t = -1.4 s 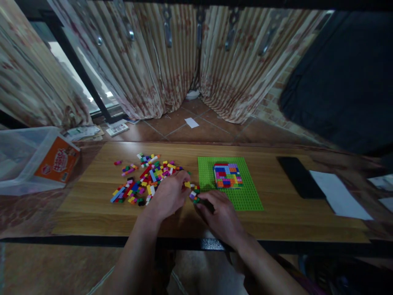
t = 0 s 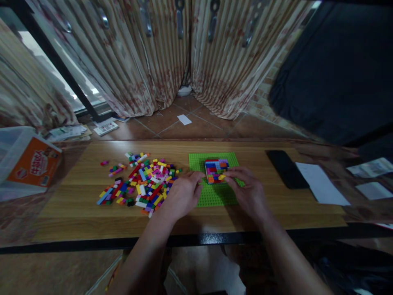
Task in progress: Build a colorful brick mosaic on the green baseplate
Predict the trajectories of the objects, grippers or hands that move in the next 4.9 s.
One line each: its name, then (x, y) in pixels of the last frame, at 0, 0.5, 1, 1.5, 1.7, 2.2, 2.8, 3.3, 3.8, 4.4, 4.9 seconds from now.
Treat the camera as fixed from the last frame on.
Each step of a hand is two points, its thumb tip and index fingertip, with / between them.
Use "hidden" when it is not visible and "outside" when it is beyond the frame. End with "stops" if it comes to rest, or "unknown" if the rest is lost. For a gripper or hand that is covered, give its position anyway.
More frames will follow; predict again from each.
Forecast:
small yellow brick: hidden hidden hidden hidden hidden hidden hidden hidden hidden (177, 179) (231, 178)
left hand: (199, 186)/(206, 182) (203, 188)/(210, 181) (206, 191)/(214, 182) (205, 189)/(213, 182) (203, 186)/(210, 180) (169, 164)/(170, 159) (140, 158)/(139, 155) (138, 159)/(136, 155) (140, 160)/(138, 156) (149, 161)/(147, 157) (168, 161)/(166, 157)
right hand: (227, 177)/(224, 176) (220, 180)/(217, 178) (220, 180)/(215, 179) (233, 172)/(228, 166) (241, 169)/(234, 167) (199, 197)/(193, 197) (189, 193)/(184, 188) (179, 194)/(177, 188) (172, 182)/(167, 178) (180, 181)/(175, 181) (231, 181)/(229, 177)

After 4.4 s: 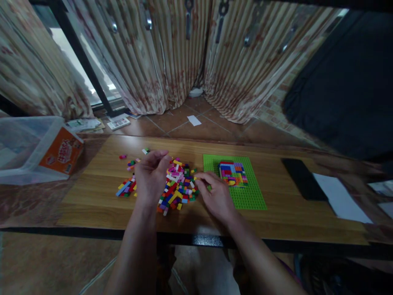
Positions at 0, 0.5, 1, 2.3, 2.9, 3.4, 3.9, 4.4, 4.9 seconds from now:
small yellow brick: (195, 178) (248, 182) (239, 181) (235, 182) (235, 181) (237, 194) (233, 192) (240, 182) (238, 182)
left hand: (172, 157)/(169, 153) (188, 160)/(186, 156) (199, 165)/(200, 162) (197, 166)/(199, 164) (197, 166)/(199, 164) (198, 167)/(200, 166) (201, 169)/(204, 169) (221, 183)/(226, 177) (226, 183)/(230, 169)
right hand: (198, 180)/(193, 180) (249, 184)/(246, 181) (242, 182)/(235, 181) (238, 184)/(230, 179) (239, 179)/(234, 180) (237, 180)/(232, 181) (235, 195)/(235, 196) (245, 183)/(237, 181) (239, 181)/(230, 179)

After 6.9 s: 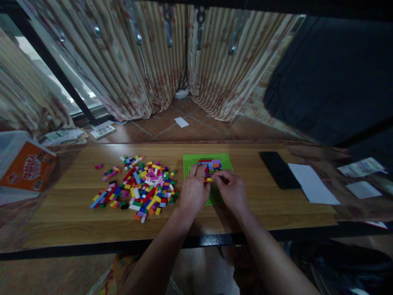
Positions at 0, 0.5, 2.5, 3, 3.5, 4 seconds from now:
green baseplate with brick mosaic: (209, 178) (215, 178) (230, 193) (218, 185) stops
left hand: (207, 182)/(208, 165) (212, 193)/(209, 164) (205, 185)/(202, 170) (197, 189)/(195, 177) (187, 182)/(189, 174) (152, 173)/(159, 167)
right hand: (214, 174)/(211, 177) (230, 167)/(226, 167) (261, 180)/(260, 190) (244, 165)/(239, 170) (237, 168)/(235, 171) (232, 171)/(232, 171)

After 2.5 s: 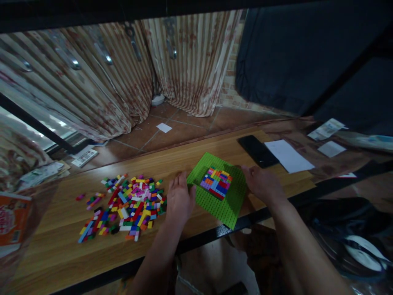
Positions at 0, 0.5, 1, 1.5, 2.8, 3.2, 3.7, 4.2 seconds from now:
green baseplate with brick mosaic: (217, 188) (204, 183) stops
long yellow brick: hidden hidden hidden hidden (145, 180) (148, 176) (179, 172) (161, 175)
left hand: (191, 186)/(186, 173) (185, 192)/(181, 181) (173, 189)/(173, 180) (136, 190)/(143, 182) (137, 184)/(142, 178) (144, 177)/(148, 177) (175, 175)/(179, 173) (158, 180)/(161, 176)
right hand: (241, 167)/(244, 176) (223, 157)/(221, 162) (218, 161)/(218, 165) (214, 165)/(216, 166) (213, 168)/(214, 168) stops

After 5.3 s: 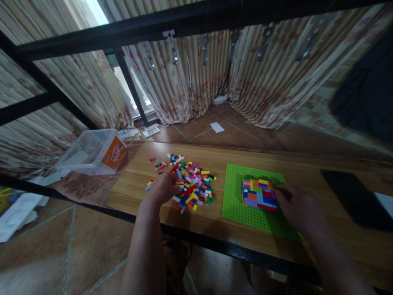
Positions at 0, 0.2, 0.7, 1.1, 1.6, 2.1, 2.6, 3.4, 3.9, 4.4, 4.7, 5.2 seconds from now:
small white brick: hidden hidden (216, 169) (255, 176) (256, 178) (255, 178) (253, 180) stops
long white brick: hidden hidden hidden hidden hidden hidden hidden (176, 200) (175, 200) (180, 200) (183, 197) (189, 192)
left hand: (178, 189)/(178, 188) (179, 185)/(179, 187) (214, 170)/(216, 174) (252, 174)/(256, 177) (255, 177)/(259, 181) (254, 178)/(258, 180) (229, 165)/(233, 161) (173, 153)/(173, 149) (161, 154)/(162, 151) (153, 155)/(154, 152) (152, 155)/(154, 153) (167, 157)/(168, 155)
right hand: (275, 190)/(275, 190) (276, 190)/(274, 190) (275, 189)/(273, 188) (276, 188)/(272, 187) (278, 184)/(273, 181) (276, 185)/(266, 180) (282, 185)/(274, 181) (204, 215)/(197, 212) (175, 215)/(172, 210) (191, 200)/(188, 198) (182, 204)/(177, 200) (191, 194)/(188, 193)

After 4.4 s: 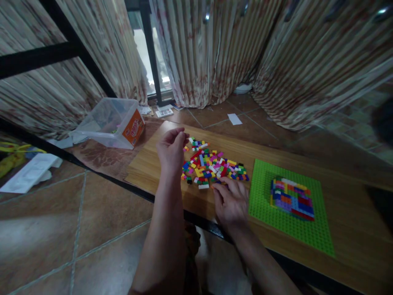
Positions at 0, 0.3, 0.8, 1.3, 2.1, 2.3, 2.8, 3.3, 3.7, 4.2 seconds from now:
long white brick: (203, 187) (208, 185) (219, 181) (269, 175) (277, 178) (291, 177) (314, 181) (284, 178) stops
left hand: (185, 134)/(186, 131) (184, 134)/(185, 131) (200, 139)/(200, 136) (272, 177)/(263, 186) (273, 183)/(269, 186) (254, 179)/(254, 185) (242, 178)/(241, 177) (273, 184)/(281, 179) (271, 187)/(281, 180) (271, 190)/(276, 178)
right hand: (216, 189)/(211, 187) (205, 191)/(200, 186) (222, 184)/(217, 182) (275, 172)/(268, 169) (280, 175)/(278, 169) (296, 175)/(293, 167) (317, 182)/(316, 182) (287, 182)/(283, 181) (283, 183)/(279, 182) (295, 181)/(286, 175)

